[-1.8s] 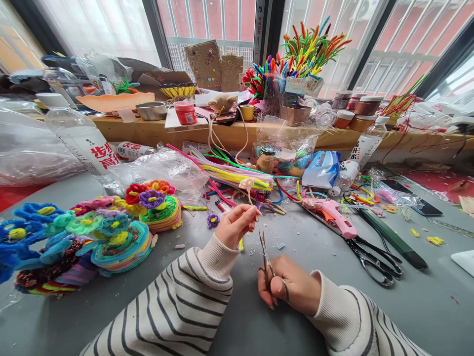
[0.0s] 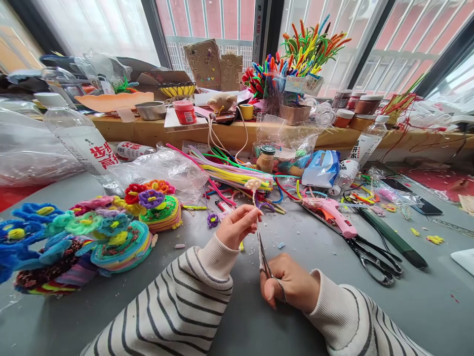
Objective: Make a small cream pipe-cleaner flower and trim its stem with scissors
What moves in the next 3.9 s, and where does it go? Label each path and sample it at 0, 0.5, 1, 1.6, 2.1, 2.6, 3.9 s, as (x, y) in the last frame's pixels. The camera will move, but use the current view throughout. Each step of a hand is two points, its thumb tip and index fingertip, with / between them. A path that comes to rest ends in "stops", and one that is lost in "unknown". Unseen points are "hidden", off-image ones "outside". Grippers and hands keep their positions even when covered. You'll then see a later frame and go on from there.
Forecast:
cream pipe-cleaner flower: (255, 202) (251, 201) (249, 200) (252, 202) (252, 202) (261, 204) (277, 222)
small metal scissors: (265, 262) (266, 262) (265, 261) (266, 264) (265, 262) (276, 246) (276, 248)
left hand: (260, 212)/(258, 216) (259, 212)/(256, 212) (259, 211)/(255, 213) (262, 212)/(256, 218) (261, 213)/(254, 218) (266, 218)/(260, 223) (282, 236)/(271, 242)
right hand: (264, 288)/(275, 309) (260, 281)/(278, 309) (261, 279)/(272, 312) (269, 291)/(268, 320) (260, 285)/(277, 312) (284, 265)/(271, 292) (276, 262)/(275, 294)

